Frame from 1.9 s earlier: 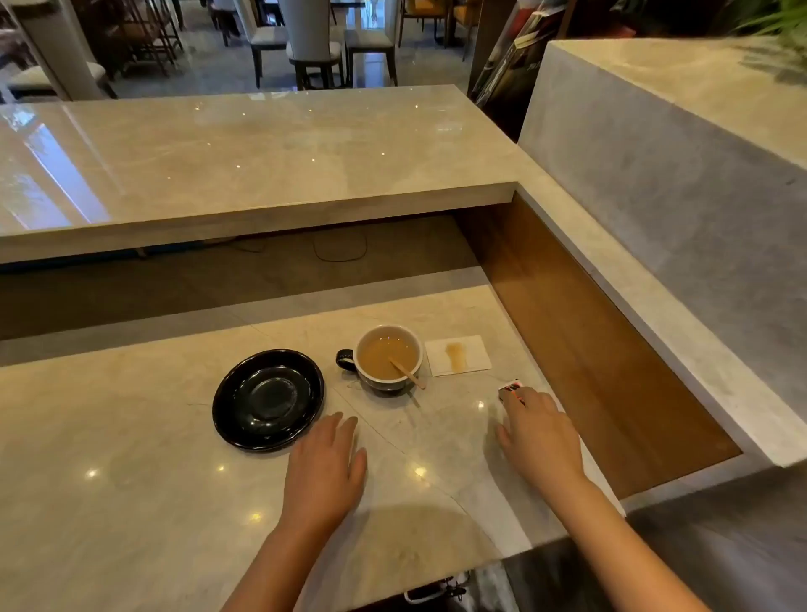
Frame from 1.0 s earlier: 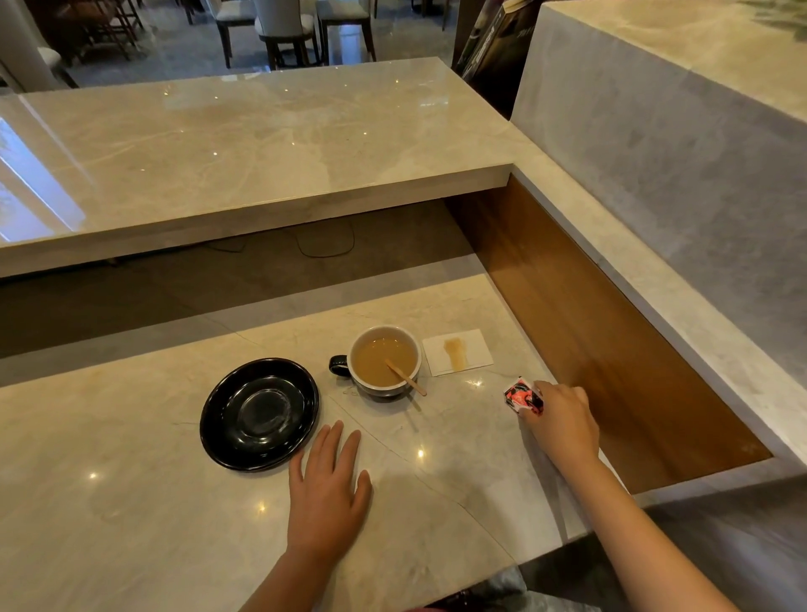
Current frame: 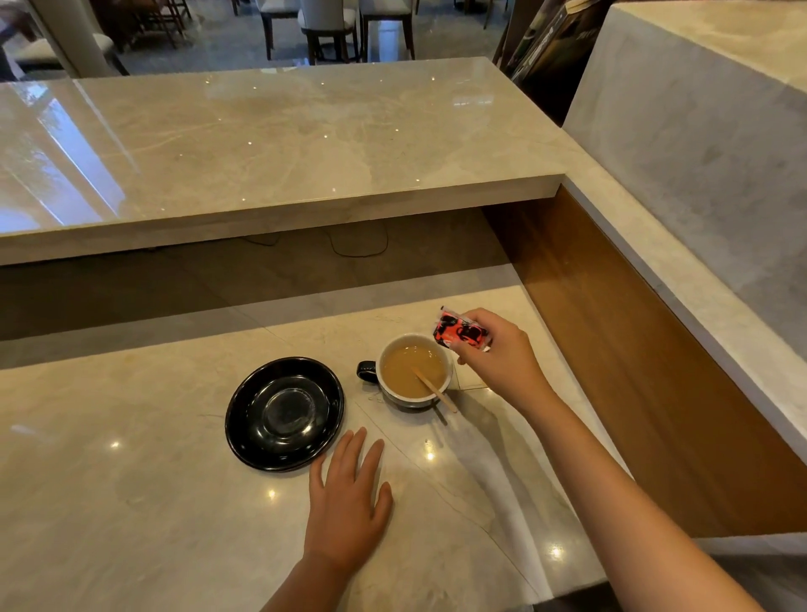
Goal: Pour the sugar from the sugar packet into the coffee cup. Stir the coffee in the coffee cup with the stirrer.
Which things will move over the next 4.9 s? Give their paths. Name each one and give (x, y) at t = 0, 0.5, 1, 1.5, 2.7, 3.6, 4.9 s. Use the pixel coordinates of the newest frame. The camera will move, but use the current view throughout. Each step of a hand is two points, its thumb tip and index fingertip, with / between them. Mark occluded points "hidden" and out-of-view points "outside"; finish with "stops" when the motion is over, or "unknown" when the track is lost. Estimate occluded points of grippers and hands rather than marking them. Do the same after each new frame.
red and black sugar packet: (462, 332) (435, 330) (455, 338) (486, 346) (544, 414) stops
right hand: (447, 341)/(448, 328) (434, 337)/(437, 316) (466, 337)/(460, 336) (493, 353)/(487, 349) (546, 418)/(548, 402) (444, 410)/(438, 390) (443, 378)/(434, 374)

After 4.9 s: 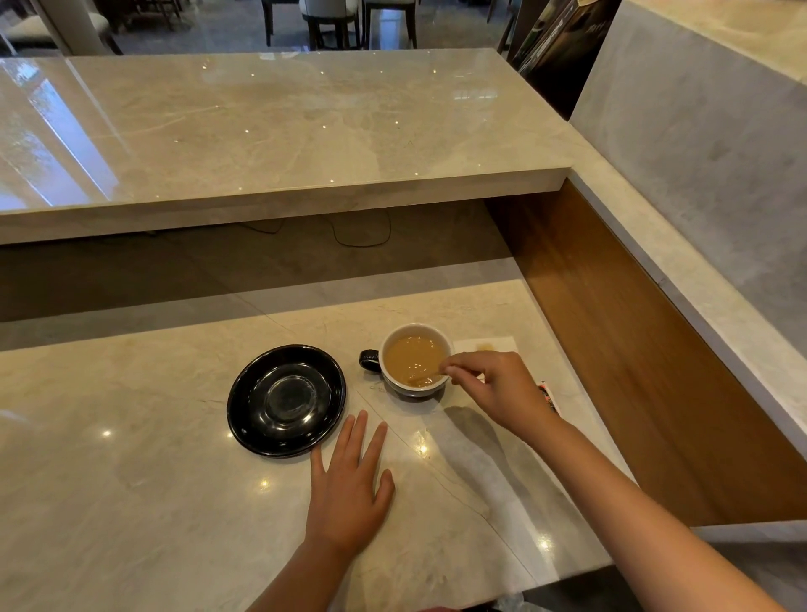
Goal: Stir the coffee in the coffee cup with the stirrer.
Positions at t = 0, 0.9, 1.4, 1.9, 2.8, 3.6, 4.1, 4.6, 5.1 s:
wooden stirrer: (432, 374) (443, 370) (428, 347) (440, 367) (449, 362) (445, 351) (437, 376) (481, 367) (495, 357)
right hand: (447, 368)/(438, 363) (452, 359)/(444, 357) (442, 347)/(435, 339) (449, 357)/(444, 358) (461, 356)/(457, 355) (458, 344)/(454, 347) (453, 365)/(445, 371) (530, 352)/(516, 358) (518, 387)/(509, 370)

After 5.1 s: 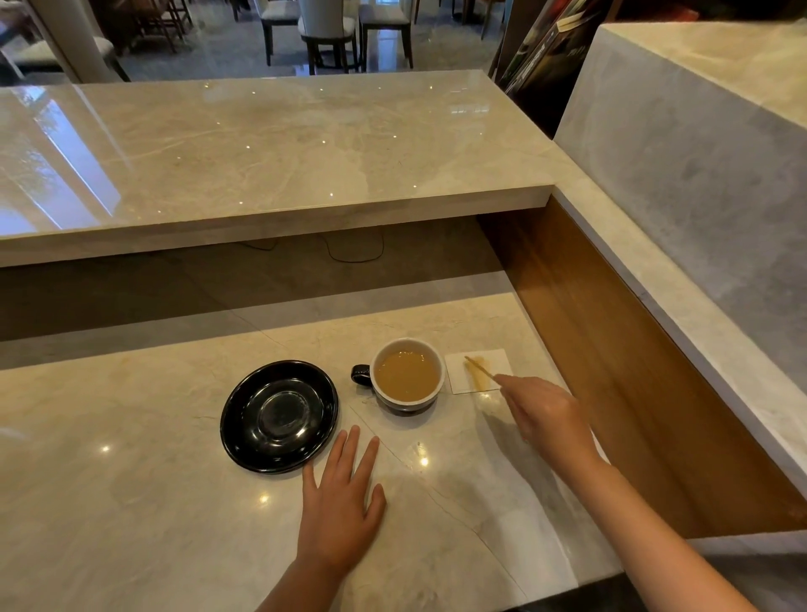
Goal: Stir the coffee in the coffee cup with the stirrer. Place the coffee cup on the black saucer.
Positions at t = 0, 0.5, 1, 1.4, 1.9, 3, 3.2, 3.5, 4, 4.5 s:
wooden stirrer: (484, 371) (474, 394) (472, 394) (464, 390) stops
black coffee cup with white rim: (407, 375) (407, 375) (407, 375) (405, 376) (405, 376) (267, 400) stops
right hand: (507, 400)/(497, 383) (488, 454)/(484, 432) (473, 434)/(472, 417) (392, 412)/(395, 335) (393, 415)/(382, 345) (260, 443)/(243, 367) (257, 444)/(241, 369) (259, 443)/(241, 370) (266, 443)/(239, 368) (289, 394)/(296, 350)

